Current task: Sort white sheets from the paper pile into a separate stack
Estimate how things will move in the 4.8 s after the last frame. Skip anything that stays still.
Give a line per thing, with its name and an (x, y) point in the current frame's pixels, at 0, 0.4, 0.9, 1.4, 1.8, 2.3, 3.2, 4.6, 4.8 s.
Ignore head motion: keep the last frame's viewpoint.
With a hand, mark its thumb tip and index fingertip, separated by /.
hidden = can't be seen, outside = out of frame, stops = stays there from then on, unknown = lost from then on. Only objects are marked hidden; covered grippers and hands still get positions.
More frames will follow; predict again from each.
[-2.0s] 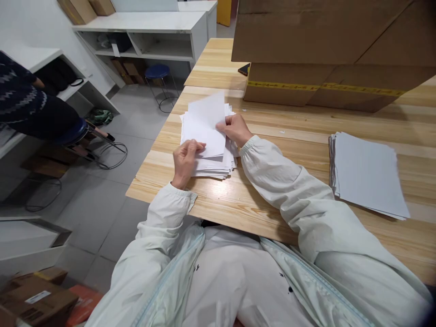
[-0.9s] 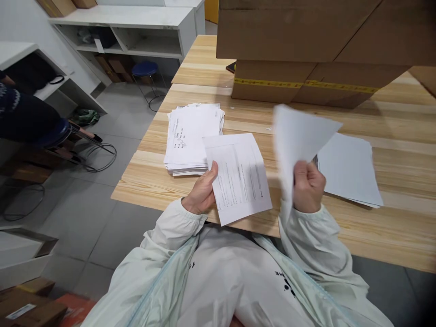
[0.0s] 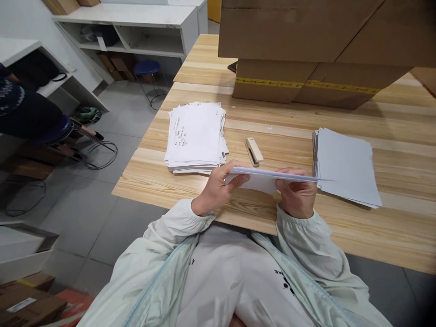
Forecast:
blank-faced white paper sheets: (271, 179) (273, 181) (280, 204) (279, 190) (276, 196) (272, 199) (381, 153) (341, 164) (341, 164)
white sheets with handwritten cover: (194, 134) (194, 134) (194, 134) (194, 134) (194, 134) (194, 134) (194, 134) (193, 126) (193, 123)
left hand: (252, 177)/(250, 176) (252, 174)/(251, 165) (257, 196)/(264, 190) (256, 187)/(262, 178) (256, 185)/(261, 176) (254, 184)/(258, 174) (229, 170)/(233, 157) (197, 130)/(197, 142) (206, 136)/(198, 138)
right hand: (274, 180)/(281, 179) (282, 180)/(280, 180) (295, 185)/(294, 198) (299, 179)/(300, 187) (260, 134)/(254, 138) (237, 134)/(236, 133) (404, 175)/(405, 191) (206, 135)/(206, 128) (197, 141)/(200, 133)

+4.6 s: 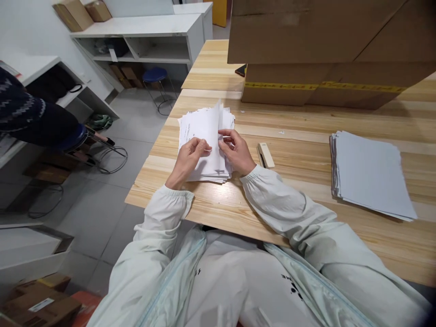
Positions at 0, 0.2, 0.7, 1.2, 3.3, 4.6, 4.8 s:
white sheets with handwritten cover: (204, 134) (205, 131) (205, 132) (205, 131) (209, 127) (296, 194) (314, 199)
left hand: (209, 139)/(209, 150) (218, 143)/(209, 146) (215, 144)/(209, 145) (213, 144)/(210, 145) (181, 131)/(181, 134) (275, 192)/(271, 177) (281, 196)/(262, 163)
right hand: (217, 143)/(217, 135) (209, 150)/(211, 140) (211, 150)/(211, 140) (214, 149)/(212, 141) (222, 139)/(224, 136) (311, 202)/(300, 200) (336, 206)/(338, 226)

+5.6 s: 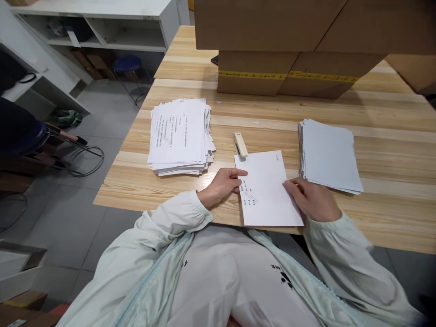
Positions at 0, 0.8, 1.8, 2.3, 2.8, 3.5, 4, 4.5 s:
white sheets with handwritten cover: (267, 188) (263, 199) (304, 172) (327, 157) stops
left hand: (244, 184)/(249, 175) (243, 182)/(249, 172) (231, 186)/(233, 177) (194, 165)/(191, 149) (188, 155)/(190, 149) (184, 140)/(188, 142) (182, 135)/(186, 138) (188, 146)/(191, 145)
right hand: (286, 182)/(294, 193) (220, 133)/(219, 128) unknown

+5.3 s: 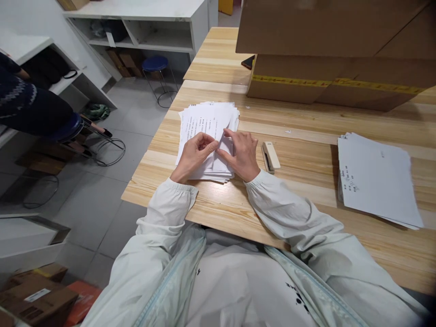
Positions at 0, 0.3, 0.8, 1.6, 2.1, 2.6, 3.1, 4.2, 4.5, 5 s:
white sheets with printed text: (205, 130) (204, 129) (203, 129) (204, 129) (204, 131) (189, 124) (215, 128) (287, 193) (323, 201) (306, 203)
left hand: (218, 143)/(214, 144) (219, 144)/(214, 144) (214, 144)/(214, 143) (213, 143)/(214, 143) (221, 146)/(213, 141) (189, 136)/(179, 142) (193, 141)/(191, 139) (279, 193)/(277, 189) (312, 213)/(304, 206) (302, 208)/(288, 196)
right hand: (218, 148)/(223, 129) (215, 150)/(222, 123) (217, 146)/(217, 137) (222, 148)/(222, 141) (216, 152)/(220, 133) (224, 146)/(220, 136) (228, 145)/(229, 147) (299, 209)/(315, 187) (315, 204)/(321, 200) (307, 204)/(311, 197)

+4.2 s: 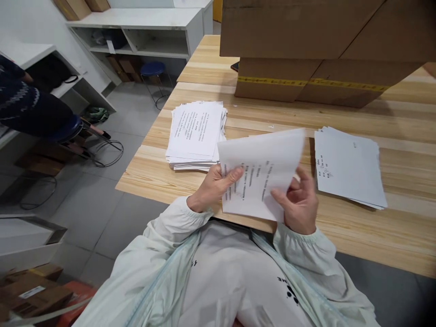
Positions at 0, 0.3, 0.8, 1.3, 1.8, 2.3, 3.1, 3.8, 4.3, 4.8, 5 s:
white sheets with printed text: (259, 174) (282, 175) (273, 180) (285, 180) (279, 199) (277, 192) (270, 199) (405, 148) (380, 156) (354, 165) (348, 166)
left hand: (246, 169)/(250, 170) (261, 176)/(263, 177) (261, 178)/(255, 173) (259, 172)/(252, 150) (260, 192)/(266, 188) (258, 183)/(263, 179) (253, 185)/(261, 181) (292, 180)/(292, 163) unknown
right hand: (271, 189)/(285, 170) (281, 182)/(288, 179) (275, 183)/(281, 178) (306, 183)/(308, 200) (290, 184)/(294, 198) (316, 153)/(310, 156) (248, 122)/(248, 113) (411, 177)/(404, 183) unknown

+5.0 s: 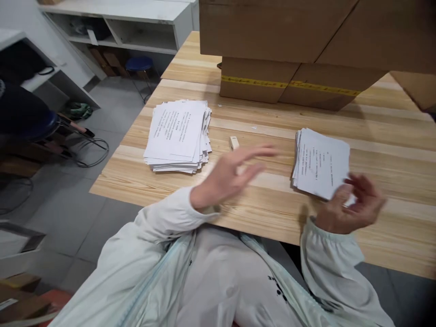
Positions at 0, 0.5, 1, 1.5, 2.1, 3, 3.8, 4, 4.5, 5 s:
white sheets with printed text: (176, 132) (176, 132) (176, 132) (175, 124) (173, 125) (170, 120) (176, 118) (201, 120) (223, 184) (284, 160)
left hand: (265, 163)/(275, 151) (187, 159)/(186, 139) (187, 158)/(188, 144) (170, 141)/(171, 136) (171, 140)/(173, 150) (182, 133)/(180, 136) (157, 118)/(166, 135) (134, 121)/(147, 127) (196, 157)/(210, 161) (198, 155)/(208, 155)
right hand: (344, 184)/(355, 172) (198, 159)/(197, 147) (193, 157)/(198, 152) (197, 152)/(196, 153) (185, 128)/(189, 135) (178, 136)/(185, 136) (184, 130)/(190, 136) (208, 142)/(210, 140) (231, 191)/(232, 188) (288, 170)/(282, 183)

